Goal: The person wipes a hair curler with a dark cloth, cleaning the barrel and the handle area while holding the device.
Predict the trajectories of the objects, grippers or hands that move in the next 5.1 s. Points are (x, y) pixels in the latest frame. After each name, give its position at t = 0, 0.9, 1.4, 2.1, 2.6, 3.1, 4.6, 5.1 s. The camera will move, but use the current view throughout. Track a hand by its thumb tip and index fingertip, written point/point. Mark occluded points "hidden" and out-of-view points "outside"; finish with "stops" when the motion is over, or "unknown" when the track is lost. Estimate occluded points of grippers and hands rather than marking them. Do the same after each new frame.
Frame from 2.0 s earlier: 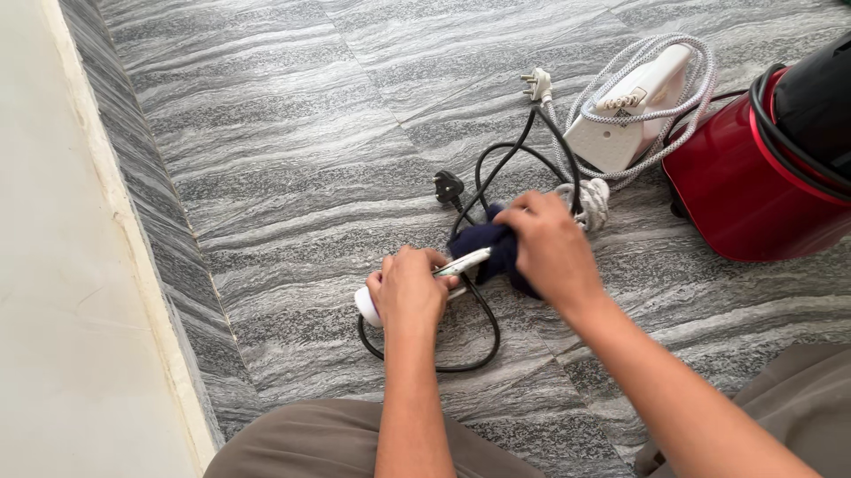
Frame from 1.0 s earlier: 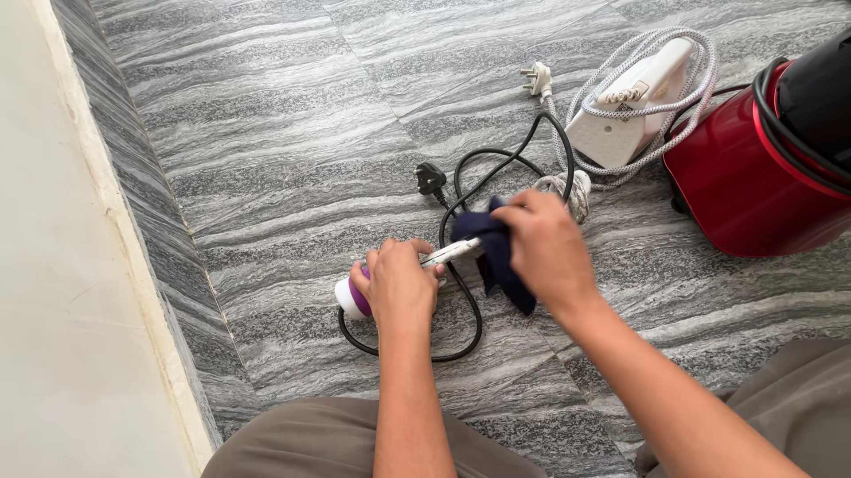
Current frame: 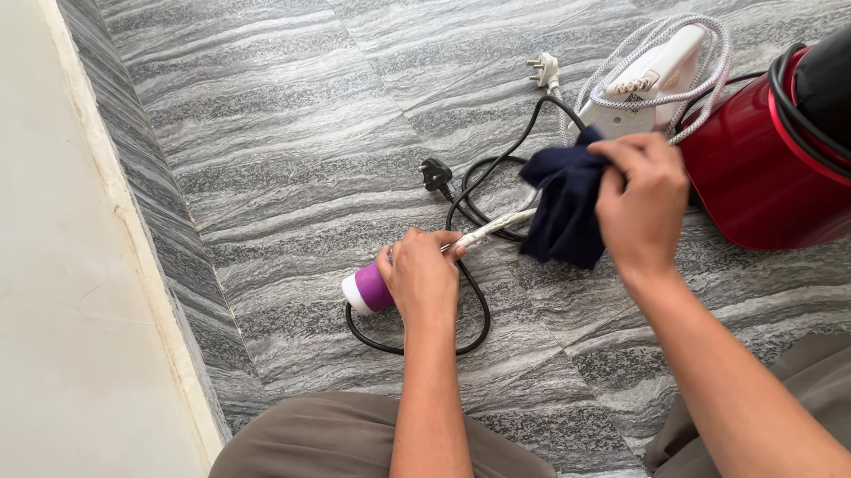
dark navy cloth: (566, 199) (514, 209) (500, 251) (471, 268) (474, 274) (549, 190) (552, 163) (555, 193)
left hand: (457, 246)/(454, 240) (455, 245)/(454, 238) (449, 244)/(451, 243) (442, 246)/(437, 237) (447, 245)/(440, 243) (452, 241)/(445, 245) (451, 260)/(457, 237) (448, 263)/(454, 246)
right hand: (614, 163)/(597, 151) (515, 232)/(506, 210) (504, 248)/(501, 211) (473, 262)/(464, 242) (476, 276)/(467, 256) (575, 174)/(572, 157) (582, 148)/(577, 120) (582, 172)/(583, 150)

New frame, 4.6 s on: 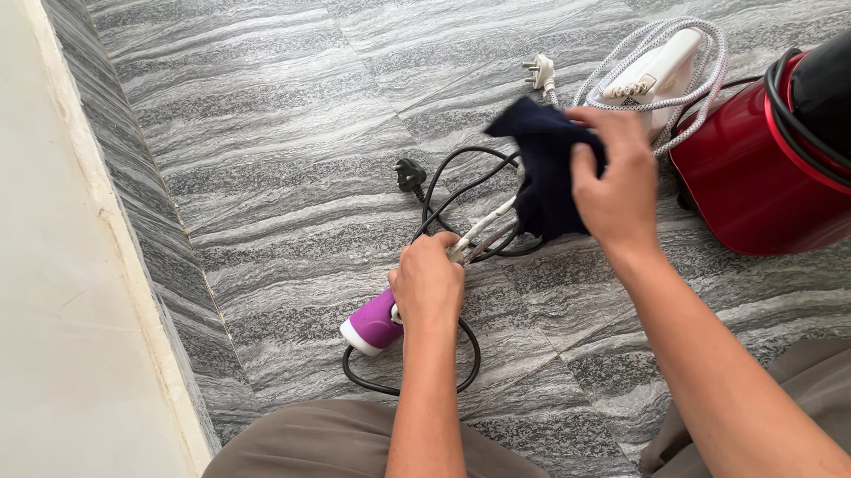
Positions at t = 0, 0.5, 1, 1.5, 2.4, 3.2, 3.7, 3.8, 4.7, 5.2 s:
purple-handled heating rod (curler) with black cord: (455, 252) (451, 260) (446, 255) (440, 256) (443, 260) (440, 256) (430, 255) stops
dark navy cloth: (548, 167) (551, 198) (490, 192) (533, 181) (535, 211) (526, 222) (537, 202) (531, 210) (531, 214) (542, 205)
left hand: (447, 264)/(453, 240) (444, 267)/(450, 250) (447, 252)/(447, 228) (477, 260)/(470, 216) (466, 254)/(469, 213) (479, 250)/(466, 209) (486, 251)/(463, 208) (482, 255)/(464, 208) (493, 253)/(462, 209) (466, 252)/(457, 202)
right hand: (578, 153)/(573, 126) (577, 177)/(578, 156) (502, 176)/(497, 163) (559, 156)/(537, 163) (550, 221)/(540, 212) (548, 230)/(546, 213) (562, 206)/(563, 191) (553, 208)/(554, 194) (552, 224)/(549, 212) (563, 213)/(564, 205)

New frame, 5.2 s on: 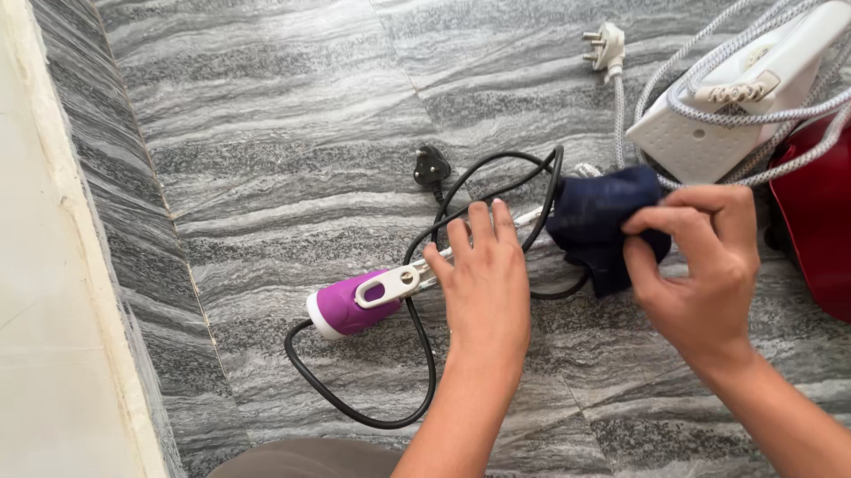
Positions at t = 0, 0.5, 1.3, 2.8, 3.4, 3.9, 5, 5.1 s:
purple-handled heating rod (curler) with black cord: (447, 263) (448, 261) (450, 269) (459, 275) stops
dark navy cloth: (605, 223) (616, 228) (611, 227) (643, 230) (607, 254) (621, 243) (611, 243) (621, 242)
left hand: (494, 266)/(490, 202) (494, 265)/(493, 202) (500, 263)/(505, 227) (535, 269)/(532, 250) (535, 268)/(533, 243) (543, 265)/(532, 245) stops
right hand: (632, 237)/(637, 229) (655, 231)/(664, 222) (662, 228)/(644, 208) (678, 218)/(645, 189) (637, 242)/(616, 214) (625, 242)/(607, 233) (630, 204)/(610, 197) (645, 196)/(626, 187)

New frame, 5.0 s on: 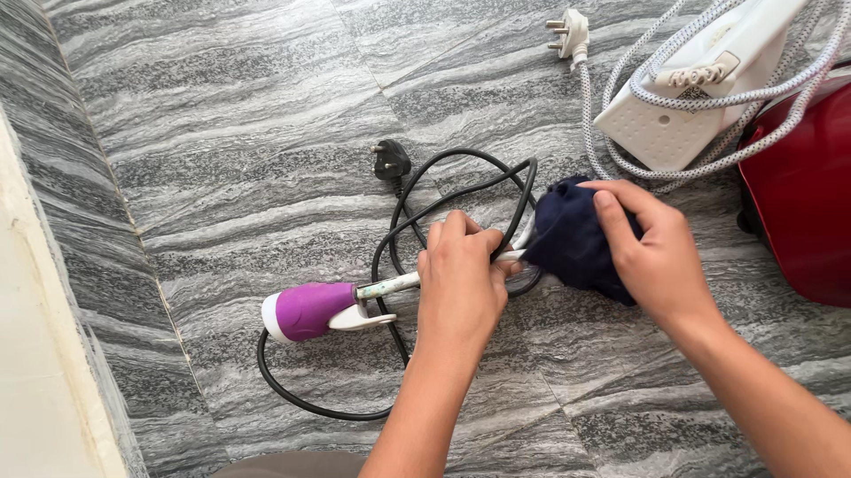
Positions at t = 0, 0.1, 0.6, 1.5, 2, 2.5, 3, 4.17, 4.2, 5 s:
dark navy cloth: (580, 239) (589, 238) (583, 242) (578, 256) (592, 262) (590, 263) (565, 255) (569, 242) (570, 246) (583, 246)
left hand: (511, 265)/(503, 246) (514, 262)/(503, 247) (509, 266)/(504, 245) (500, 264)/(504, 238) (507, 264)/(505, 244) (504, 264)/(507, 240) (492, 268)/(506, 243) (510, 276)/(503, 249) (512, 277)/(503, 249) (525, 270)/(511, 247)
right hand: (594, 199)/(577, 192) (608, 189)/(591, 181) (602, 192)/(584, 187) (580, 237)/(621, 204) (594, 234)/(616, 210) (595, 235)/(618, 206) (576, 279)/(562, 265) (580, 240)/(569, 200) (576, 245)/(565, 203) (580, 228)/(568, 205)

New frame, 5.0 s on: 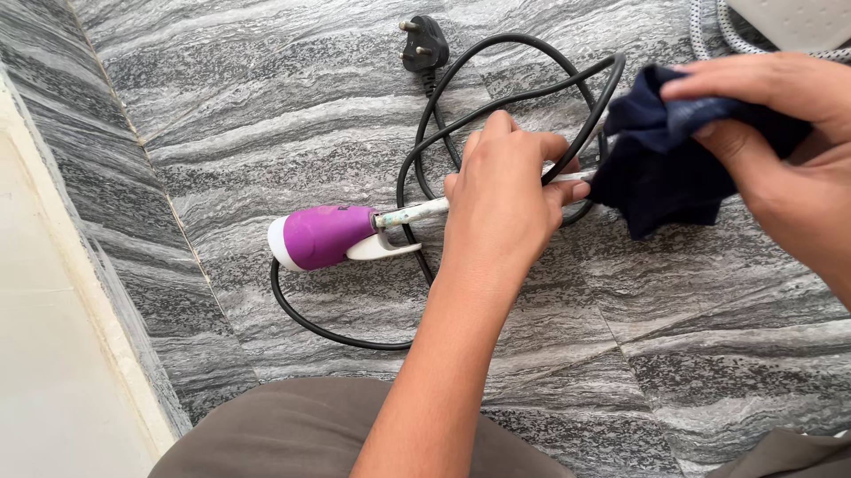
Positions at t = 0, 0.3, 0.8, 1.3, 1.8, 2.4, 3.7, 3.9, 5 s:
dark navy cloth: (675, 153) (649, 159) (684, 133) (676, 134) (668, 135) (674, 127) (679, 135) (675, 130) (671, 146)
left hand: (585, 189)/(568, 160) (572, 114)/(566, 91) (626, 107)/(622, 131) (640, 130)/(633, 144) (631, 128)/(612, 151) (642, 125)/(623, 143) (670, 134)/(633, 152) (670, 126)/(630, 167) (661, 134)/(623, 177)
right hand: (675, 128)/(662, 94) (648, 151)/(637, 108) (705, 101)/(689, 40) (686, 122)/(659, 49) (697, 109)/(666, 48) (695, 113)/(671, 51) (718, 134)/(677, 96) (710, 131)/(679, 86) (689, 134)/(655, 86)

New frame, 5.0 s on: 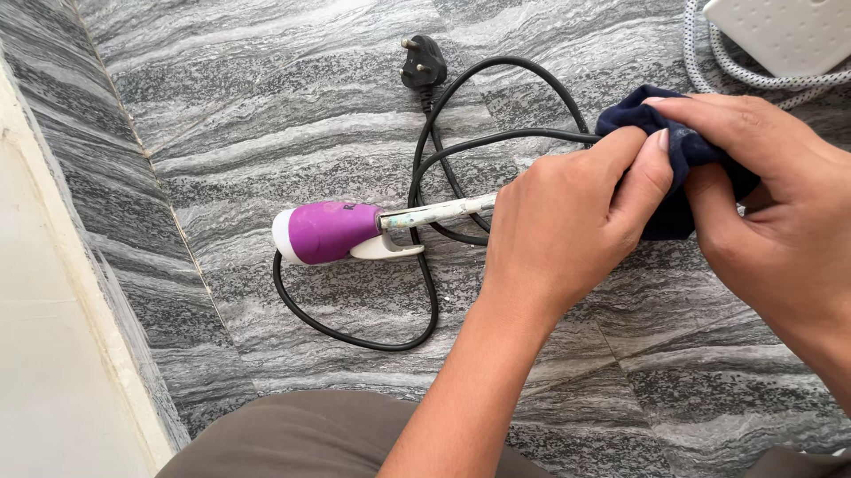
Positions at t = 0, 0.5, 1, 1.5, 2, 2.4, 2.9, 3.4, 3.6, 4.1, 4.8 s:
purple-handled heating rod (curler) with black cord: (465, 206) (467, 207) (474, 200) (472, 202) (473, 198) (473, 199) (474, 201) (474, 206) (474, 205) (482, 201) (635, 157)
dark navy cloth: (678, 157) (679, 159) (684, 138) (681, 156) (714, 134) (686, 173) (694, 170) (664, 167) (666, 169) (577, 199) (540, 158)
left hand: (669, 145)/(631, 186) (665, 143)/(640, 178) (707, 134)/(669, 169) (685, 124)/(648, 161) (632, 121)/(613, 100) (610, 159)/(602, 130) (623, 160)/(588, 158) (605, 180)/(597, 154) (596, 202)/(598, 157) (351, 194)/(336, 179) (411, 178)/(419, 127)
right hand: (695, 145)/(663, 99) (695, 150)/(662, 104) (693, 148)/(674, 98) (693, 156)/(662, 104) (726, 113)/(733, 71) (659, 164)/(679, 128) (698, 133)/(699, 107) (664, 178)/(670, 149) (647, 209)/(650, 175) (531, 266)/(502, 230) (483, 189)/(464, 169)

